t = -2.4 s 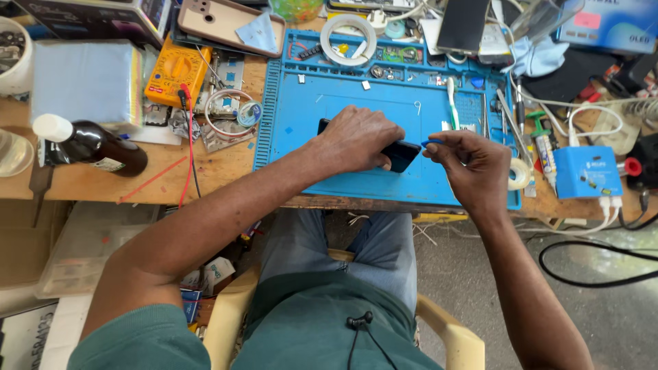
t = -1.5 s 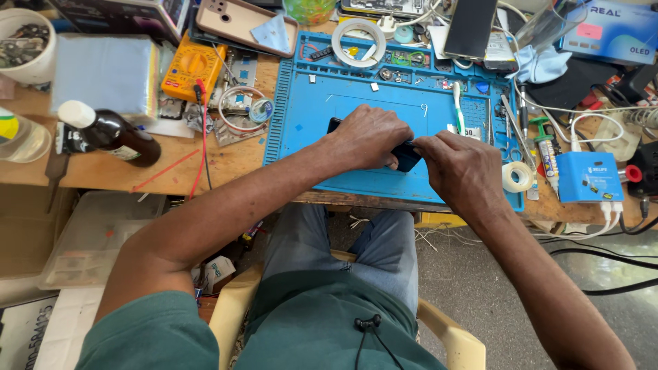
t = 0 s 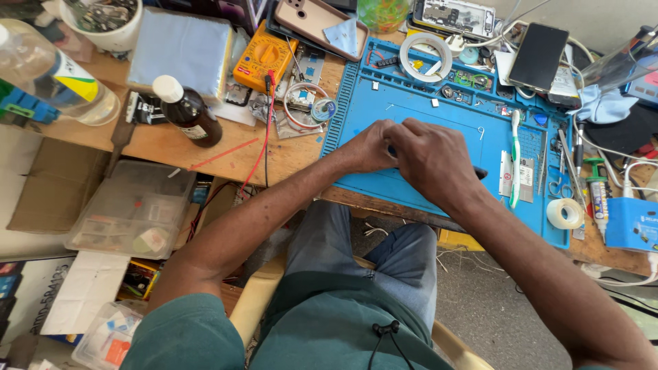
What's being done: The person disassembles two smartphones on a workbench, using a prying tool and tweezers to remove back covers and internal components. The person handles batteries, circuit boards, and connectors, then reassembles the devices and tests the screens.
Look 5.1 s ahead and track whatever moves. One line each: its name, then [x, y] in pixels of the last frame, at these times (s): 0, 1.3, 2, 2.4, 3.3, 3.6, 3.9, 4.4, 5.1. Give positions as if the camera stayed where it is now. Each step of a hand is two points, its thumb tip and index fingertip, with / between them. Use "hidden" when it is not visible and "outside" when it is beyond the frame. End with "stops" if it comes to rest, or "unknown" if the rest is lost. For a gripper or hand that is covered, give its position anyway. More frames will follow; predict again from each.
black smartphone body: [437, 162] [448, 131] [444, 134] [443, 136] [436, 143] [436, 145] [436, 147] [436, 151] [432, 153]
left hand: [409, 162]/[410, 151] [458, 161]/[437, 103] [449, 164]/[435, 97] [446, 165]/[442, 96] [413, 178]/[439, 125] [407, 177]/[441, 127] [404, 177]/[447, 132] [404, 179]/[446, 134] [397, 179]/[445, 143]
right hand: [399, 147]/[394, 141] [453, 183]/[453, 164] [443, 186]/[448, 162] [443, 179]/[443, 157] [469, 143]/[469, 126] [470, 148]/[469, 132] [472, 155]/[470, 140] [470, 160]/[469, 142] [464, 164]/[459, 151]

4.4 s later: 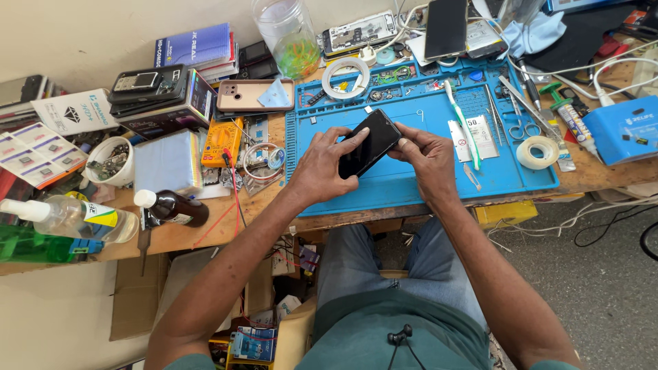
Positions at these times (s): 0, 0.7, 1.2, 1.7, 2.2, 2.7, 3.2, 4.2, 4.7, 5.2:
black smartphone body: [367, 145] [367, 148] [343, 139] [287, 138] [297, 158] [410, 136] [535, 94] hidden hidden hidden
black phone back cover: hidden hidden [366, 163] [362, 159] [307, 143] stops
left hand: [351, 180]/[367, 128] [346, 183]/[368, 136] [327, 154]/[347, 128] [265, 140]/[295, 124] [273, 165]/[299, 144] [375, 189]/[360, 154] [335, 184]/[332, 162] [303, 189]/[290, 173] [332, 179]/[317, 155] [330, 174]/[321, 158]
right hand: [400, 140]/[394, 124] [402, 145]/[394, 135] [407, 137]/[397, 131] [393, 124]/[385, 122] [355, 122]/[349, 114] [424, 171]/[435, 132] [523, 141]/[554, 105] [505, 204]/[540, 173] unknown

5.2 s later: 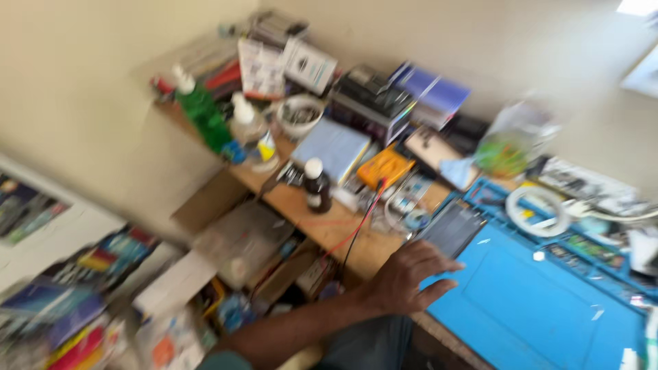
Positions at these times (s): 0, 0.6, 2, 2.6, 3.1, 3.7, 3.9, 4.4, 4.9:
black smartphone body: hidden [542, 317] outside [543, 329] [535, 329] stops
flat purple box: [432, 90] [420, 85] [562, 341] [527, 348] [511, 342] stops
left hand: [453, 285]/[460, 266] [459, 113]/[473, 103] [511, 349]/[546, 300] [479, 333]/[509, 272] [464, 323]/[508, 271] [470, 322]/[486, 271] [470, 318]/[484, 266] [475, 303]/[483, 259] outside
right hand: [578, 348]/[615, 327] [531, 357]/[583, 334] outside outside/[585, 317] outside outside outside outside outside

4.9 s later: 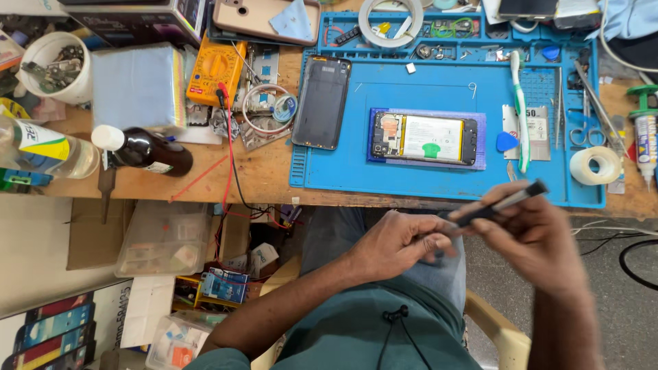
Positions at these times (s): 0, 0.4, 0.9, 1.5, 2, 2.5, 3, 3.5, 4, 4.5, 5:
black precision screwdriver: [498, 206] [470, 124] [432, 138] [411, 134] [413, 122] [409, 123] [407, 126] [414, 123] [412, 127] [420, 127] [447, 111]
left hand: [439, 239]/[449, 233] [388, 171]/[388, 109] [388, 160]/[383, 108] [390, 159]/[382, 108] [410, 141]/[416, 107] [418, 144]/[415, 96] [413, 147]/[421, 85] [410, 144]/[415, 99] [411, 145]/[421, 102] [384, 145]/[388, 130] [391, 140]/[388, 136]
right hand: [488, 220]/[490, 196] [453, 137]/[532, 92] [419, 146]/[463, 108] [402, 142]/[411, 106] [406, 135]/[407, 96] [404, 133]/[406, 94] [404, 136]/[405, 96] [409, 136]/[406, 91] [408, 139]/[411, 90] [417, 137]/[436, 78] [435, 121]/[493, 65]

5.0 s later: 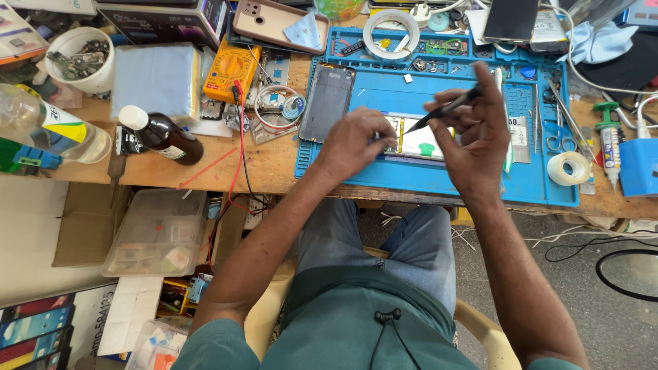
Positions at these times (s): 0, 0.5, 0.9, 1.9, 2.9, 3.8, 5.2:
black precision screwdriver: [445, 108] [475, 127] [469, 127] [421, 99] [421, 88] [416, 86] [414, 89]
left hand: [392, 140]/[390, 137] [336, 84]/[336, 81] [337, 108]/[344, 98] [391, 160]/[383, 100] [393, 160]/[387, 119] [393, 159]/[386, 119] [407, 98]/[410, 50]
right hand: [433, 121]/[484, 72] [457, 135]/[519, 109] [454, 133]/[512, 106] [412, 104]/[431, 63] [411, 92]/[432, 50] [404, 90]/[421, 48] [410, 91]/[415, 51]

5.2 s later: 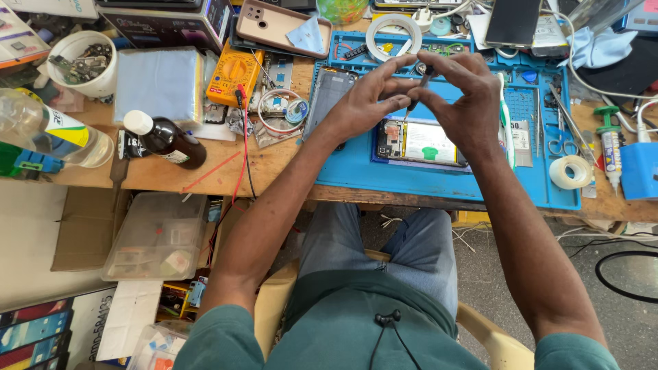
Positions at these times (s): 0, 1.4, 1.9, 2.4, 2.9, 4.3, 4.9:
black precision screwdriver: [417, 94] [422, 92] [423, 89] [450, 75] [434, 84] [396, 89] [400, 91]
left hand: [410, 102]/[414, 55] [414, 113]/[419, 69] [402, 106]/[406, 92] [377, 109]/[372, 104] [369, 139]/[368, 95] [388, 168]/[384, 95] [387, 168]/[383, 95]
right hand: [414, 96]/[420, 56] [416, 100]/[429, 59] [413, 103]/[436, 52] [434, 87]/[476, 42] [420, 95]/[455, 49] [389, 101]/[399, 55] [390, 104]/[397, 62]

